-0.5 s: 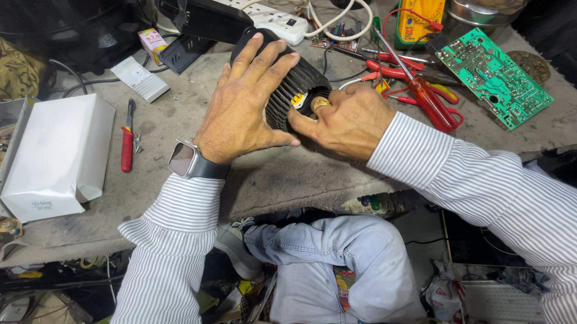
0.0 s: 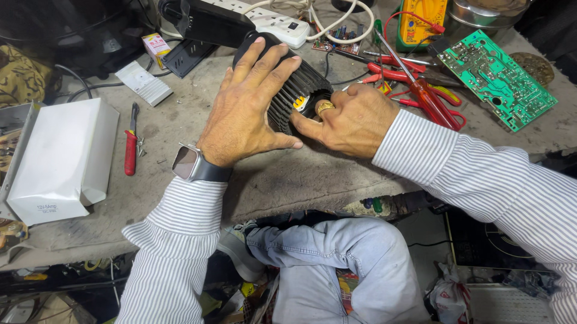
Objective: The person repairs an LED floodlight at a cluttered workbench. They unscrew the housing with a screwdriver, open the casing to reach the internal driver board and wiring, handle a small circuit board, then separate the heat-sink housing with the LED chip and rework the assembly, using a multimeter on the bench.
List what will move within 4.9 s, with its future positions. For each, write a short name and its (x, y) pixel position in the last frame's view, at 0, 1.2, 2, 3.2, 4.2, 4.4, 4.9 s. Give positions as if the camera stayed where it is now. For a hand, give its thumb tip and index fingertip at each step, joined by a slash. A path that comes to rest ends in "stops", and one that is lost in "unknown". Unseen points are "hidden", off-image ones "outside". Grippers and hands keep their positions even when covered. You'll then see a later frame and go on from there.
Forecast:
left hand: (300, 154)/(295, 60) (304, 121)/(292, 56) (293, 127)/(276, 63) (288, 123)/(270, 68) (290, 131)/(282, 60) stops
right hand: (318, 130)/(300, 114) (199, 154)/(194, 145) (485, 227)/(469, 232) (398, 249)/(392, 251) (322, 127)/(307, 105) (318, 121)/(318, 110) (305, 110)/(320, 107)

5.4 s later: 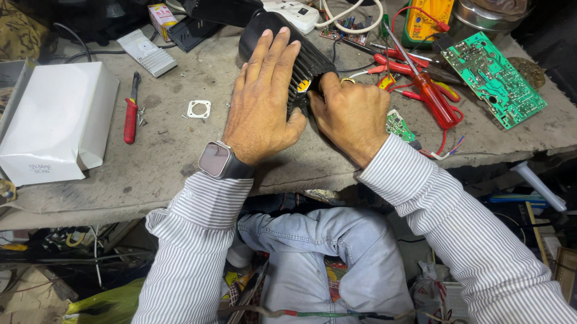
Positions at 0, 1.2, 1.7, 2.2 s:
right hand: (311, 95)/(329, 90) (345, 90)/(353, 85) unknown

